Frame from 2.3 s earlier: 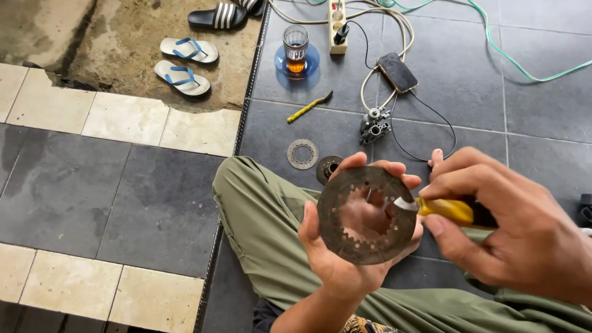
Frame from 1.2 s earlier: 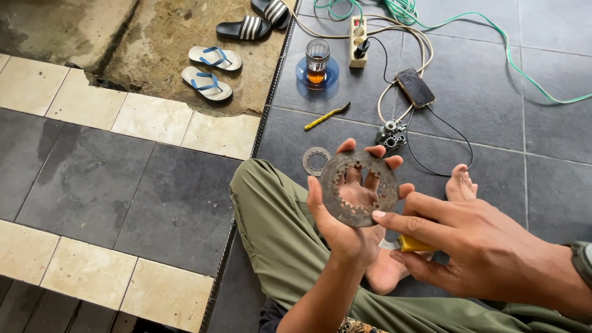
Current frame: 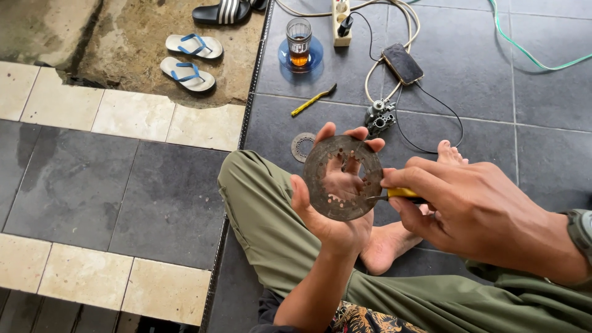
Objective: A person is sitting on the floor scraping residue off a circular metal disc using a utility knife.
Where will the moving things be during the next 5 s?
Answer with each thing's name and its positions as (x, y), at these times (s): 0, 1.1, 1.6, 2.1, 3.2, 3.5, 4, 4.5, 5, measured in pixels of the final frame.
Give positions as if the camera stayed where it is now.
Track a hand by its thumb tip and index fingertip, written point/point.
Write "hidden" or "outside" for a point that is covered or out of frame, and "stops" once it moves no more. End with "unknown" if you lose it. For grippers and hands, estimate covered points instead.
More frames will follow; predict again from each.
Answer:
yellow and black utility knife: (403, 194) (395, 201) (387, 198) (390, 193) (389, 191) (391, 190) (393, 191) (392, 198) (392, 198)
left hand: (294, 178)/(330, 126) (296, 183)/(328, 130) (297, 185)/(325, 130) (297, 189)/(321, 133) (296, 190)/(319, 134) (300, 190)/(318, 133) (305, 190)/(317, 137) (307, 191)/(320, 143) (305, 188)/(323, 144)
right hand: (405, 206)/(390, 183) (392, 204)/(415, 204) (393, 210)/(417, 212) (395, 199)/(414, 200) (396, 196)/(412, 196) (398, 198)/(414, 195) (398, 202)/(418, 200) (399, 207)/(417, 204) (403, 205)/(418, 203)

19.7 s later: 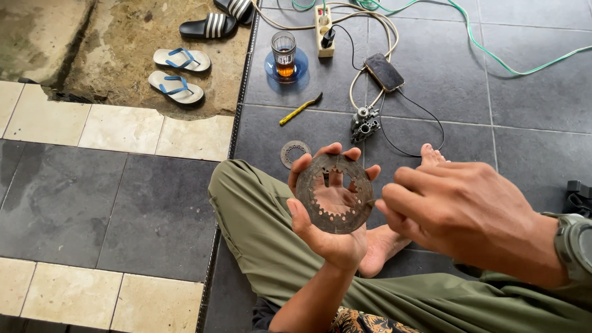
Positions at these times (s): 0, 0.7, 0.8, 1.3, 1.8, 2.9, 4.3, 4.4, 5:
yellow and black utility knife: (379, 199) (379, 203) (378, 204) (379, 205) (382, 197) (383, 195) (383, 201) (386, 194) (387, 188)
left hand: (291, 201)/(307, 157) (292, 194)/(309, 153) (291, 195)/(310, 152) (289, 193)/(309, 151) (289, 194)/(310, 152) (290, 190)/(314, 150) (294, 187)/(318, 149) stops
right hand: (393, 205)/(408, 205) (393, 210)/(404, 209) (392, 211)/(405, 211) (395, 213)/(403, 210) (394, 201)/(410, 202) (395, 198)/(410, 199) (397, 211)/(409, 208) (399, 196)/(411, 196) (401, 189)/(417, 193)

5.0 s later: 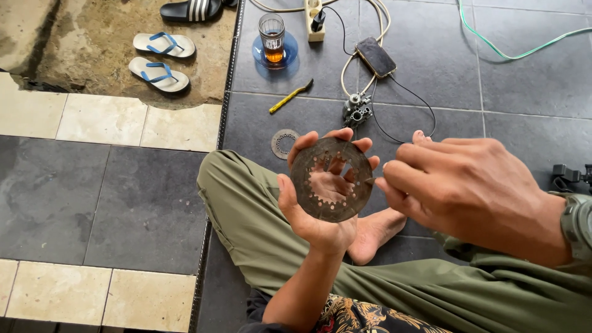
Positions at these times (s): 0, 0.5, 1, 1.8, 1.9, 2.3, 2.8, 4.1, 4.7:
yellow and black utility knife: (380, 178) (377, 188) (399, 186) (381, 179) (376, 192) (377, 189) (381, 180) (406, 174) (405, 177)
right hand: (395, 179)/(411, 183) (391, 195)/(406, 193) (396, 203)/(402, 199) (398, 182)/(408, 182) (392, 198)/(403, 193) (394, 197)/(402, 191) (397, 190)/(403, 187) (402, 192)/(399, 172) (405, 191)/(406, 184)

